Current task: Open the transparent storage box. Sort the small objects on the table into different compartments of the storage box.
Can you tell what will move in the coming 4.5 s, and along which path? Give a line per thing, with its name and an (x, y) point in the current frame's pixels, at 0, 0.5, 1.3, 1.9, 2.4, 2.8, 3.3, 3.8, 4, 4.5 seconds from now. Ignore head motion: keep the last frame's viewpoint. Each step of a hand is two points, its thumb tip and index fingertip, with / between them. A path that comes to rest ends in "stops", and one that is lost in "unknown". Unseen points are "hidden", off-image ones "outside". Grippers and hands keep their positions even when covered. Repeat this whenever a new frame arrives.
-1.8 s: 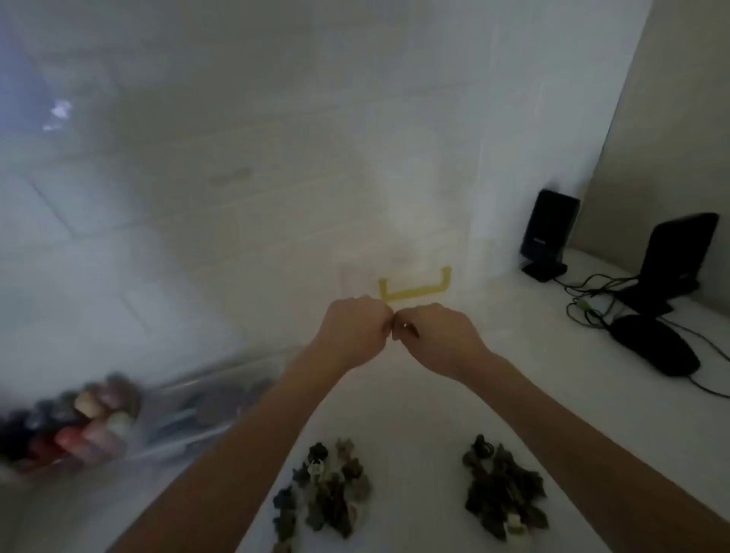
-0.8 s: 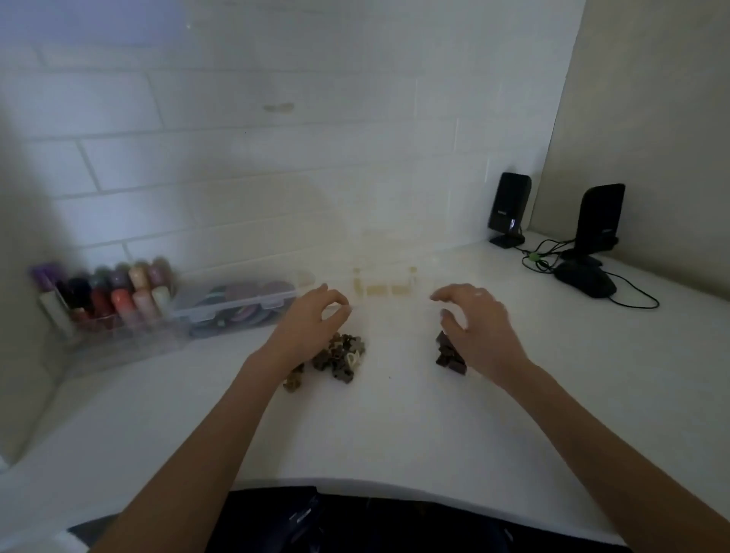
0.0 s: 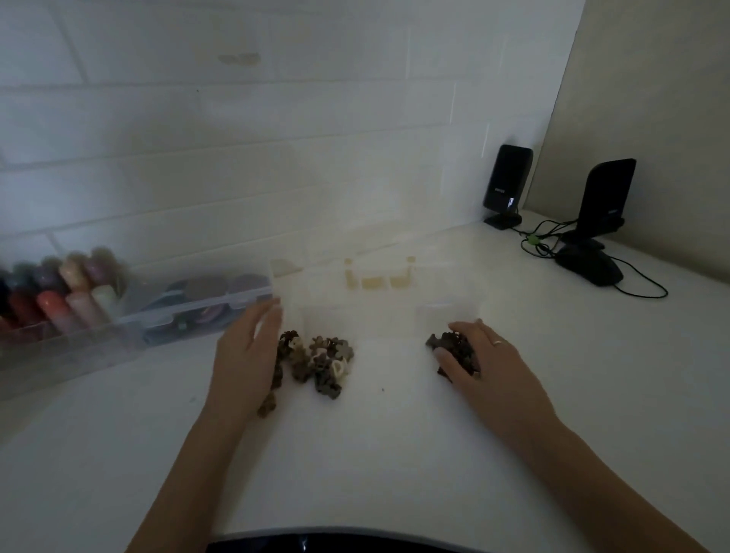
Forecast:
transparent storage box with yellow handle: (382, 291) (382, 291) (382, 291) (382, 291) (382, 291) (382, 288) (391, 265) (398, 261) (397, 261) (393, 264)
bunch of brown and cream hair clips: (316, 363) (333, 368) (461, 368) (456, 381) (465, 383) (445, 387) stops
small tan hair clip: hidden hidden hidden hidden hidden (444, 344) (445, 335) (409, 285) (410, 287) (411, 306)
left hand: (276, 304)/(287, 292) (300, 328)/(306, 353) (426, 323)/(431, 311) (408, 339)/(395, 315) (497, 409)/(415, 314) (307, 268)/(307, 283) (319, 252)/(331, 256) (319, 254)/(333, 257) (315, 254)/(330, 255) (312, 252)/(324, 254)
right hand: (439, 348)/(447, 322) (451, 333)/(453, 321) (501, 310)/(472, 312) (471, 307)/(447, 308) (456, 333)/(435, 324) (438, 340)/(427, 334) (440, 337)/(435, 323) (415, 287)/(416, 284) (427, 289)/(422, 277) (422, 350)/(412, 333)

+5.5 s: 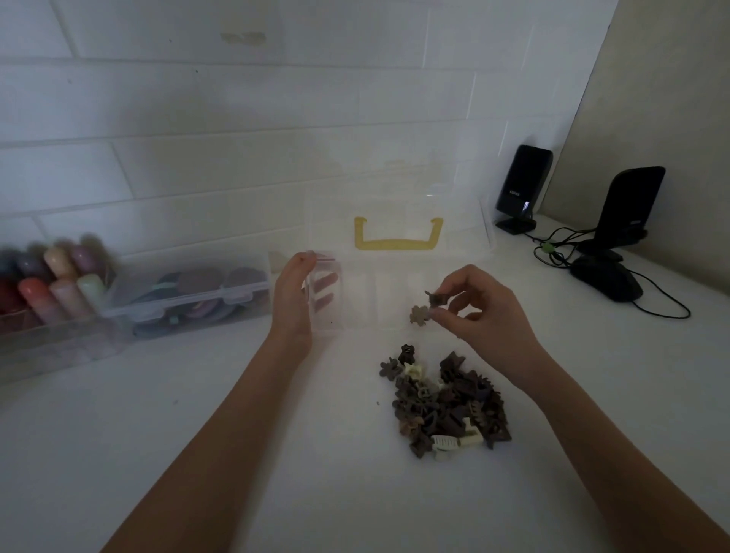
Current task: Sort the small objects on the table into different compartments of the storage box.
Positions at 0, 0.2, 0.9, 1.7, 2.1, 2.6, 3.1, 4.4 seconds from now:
brown flower hair clip: (435, 299) (436, 291) (414, 302) (414, 302) (412, 300) (412, 301) (413, 300) hidden
dark brown flower hair clip: hidden hidden hidden hidden (414, 349) (408, 343) (429, 292) hidden
black openwork hair clip: (407, 353) (407, 353) (407, 353) (402, 351) (416, 359) (434, 368) (434, 368) (390, 320)
right hand: (427, 310)/(440, 297) (439, 295)/(435, 278) (407, 355)/(389, 332) (406, 352)/(405, 343) (404, 350)/(400, 344) (404, 350)/(401, 337) (428, 305)/(439, 294) (399, 312)/(389, 300)

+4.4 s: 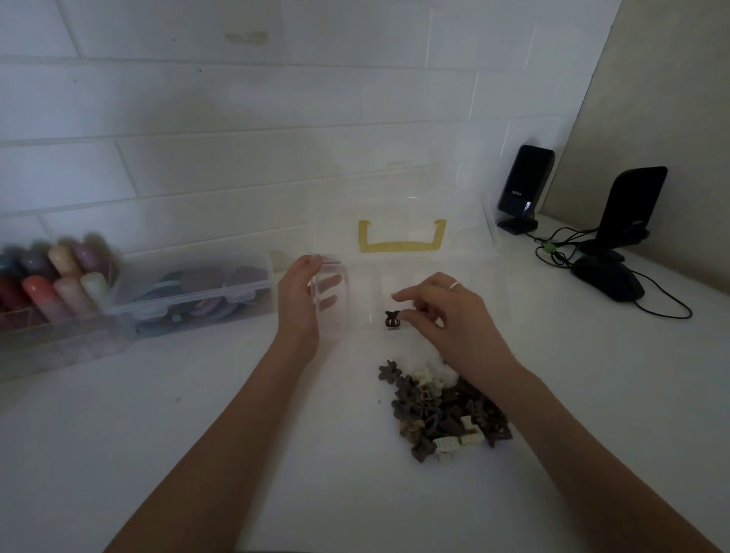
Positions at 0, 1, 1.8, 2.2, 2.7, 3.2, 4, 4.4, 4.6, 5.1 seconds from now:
gray-brown flower hair clip: (390, 372) (425, 302) (417, 296) hidden hidden hidden hidden hidden hidden hidden
brown star hair clip: (450, 356) (450, 356) (450, 356) (447, 353) (418, 323) (367, 326) stops
cream flower hair clip: (422, 374) (422, 374) (422, 374) (422, 374) (422, 374) (422, 374) (422, 374) (412, 344) (434, 300) (423, 309)
right hand: (401, 311)/(391, 299) (430, 301)/(438, 290) (428, 300)/(428, 294) (435, 339)/(442, 337) (414, 320)/(422, 319) (402, 312)/(386, 295) (421, 365)/(402, 351) (406, 354)/(410, 338) (432, 305)/(435, 293) (430, 310)/(420, 294)

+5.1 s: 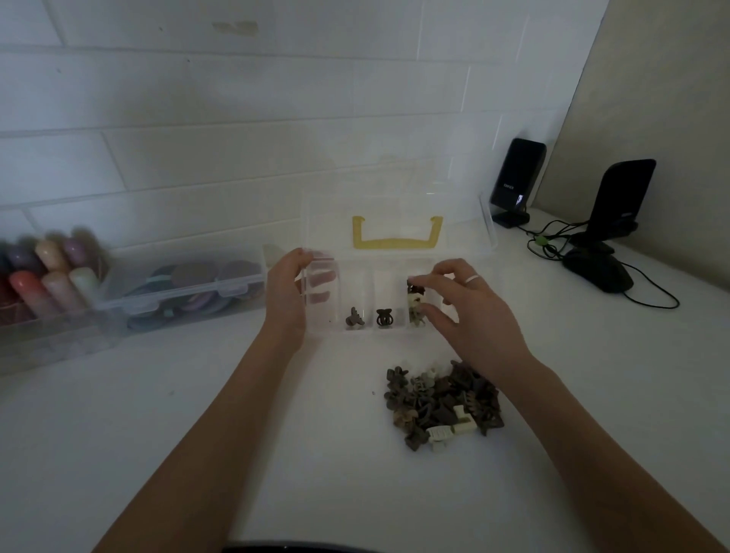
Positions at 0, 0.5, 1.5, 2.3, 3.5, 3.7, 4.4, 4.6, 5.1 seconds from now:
cream openwork hair clip: hidden hidden hidden (404, 373) (416, 299) (389, 297) (327, 321) stops
gray-beige flower hair clip: hidden hidden hidden hidden (404, 377) (404, 377) (404, 377) (404, 377) (428, 291)
right hand: (423, 302)/(413, 286) (437, 313)/(414, 312) (439, 298)/(416, 283) (398, 371)/(398, 363) (414, 308)/(417, 297) (391, 308)/(391, 295) (411, 364)/(395, 348) (405, 371)/(384, 357) (431, 295)/(434, 297)

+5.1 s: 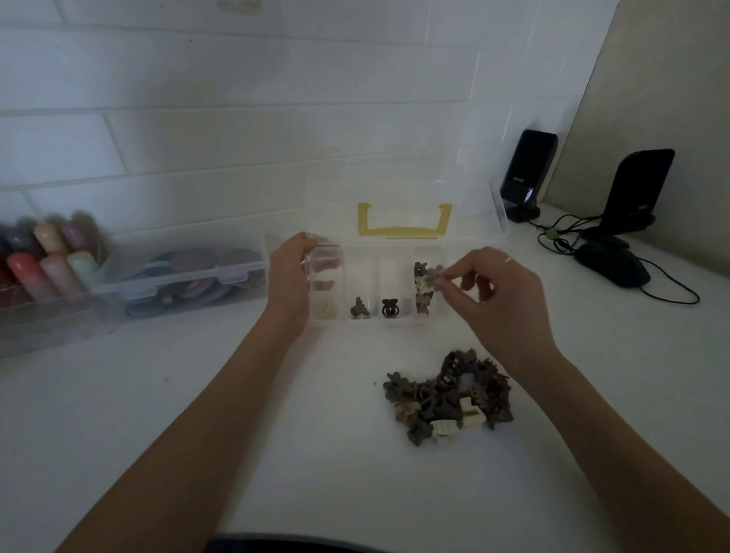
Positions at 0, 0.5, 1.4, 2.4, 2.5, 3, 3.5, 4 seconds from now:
gray-beige flower hair clip: (433, 277) (420, 258) (431, 256) (432, 260) (432, 261) (423, 261) stops
brown square hair clip: hidden hidden (437, 313) (465, 285) (459, 287) (465, 282) (455, 303) (456, 304)
right hand: (436, 281)/(440, 283) (444, 280)/(428, 274) (438, 323)/(435, 316) (469, 294)/(473, 288) (466, 295)/(468, 288) (470, 292)/(477, 286) (460, 331)/(448, 327) (443, 354)/(442, 358)

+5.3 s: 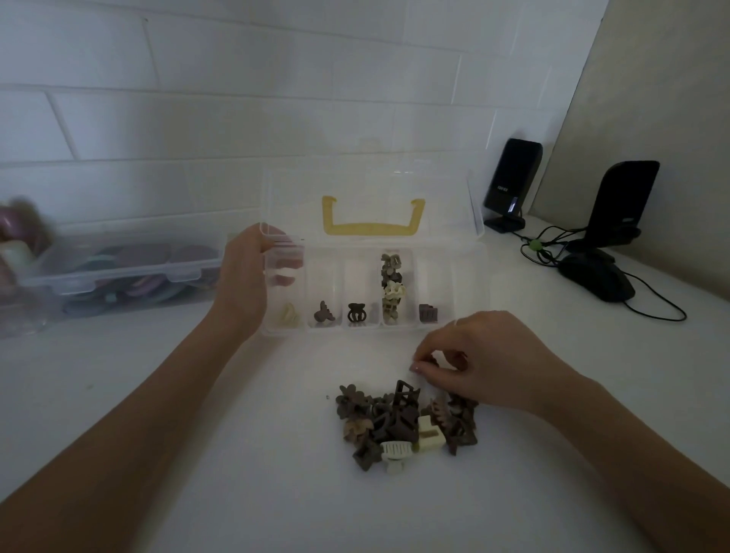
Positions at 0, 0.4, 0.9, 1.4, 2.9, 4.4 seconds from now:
brown star hair clip: (424, 365) (417, 364) (331, 285) (329, 315) (329, 315) (322, 312)
dark brown square hair clip: (406, 393) (406, 393) (406, 393) (406, 393) (379, 308) (417, 294)
right hand: (410, 358)/(412, 364) (401, 371)/(393, 366) (318, 297)/(329, 287) (388, 369)/(381, 354) (388, 305)/(377, 291) (478, 310)/(431, 298)

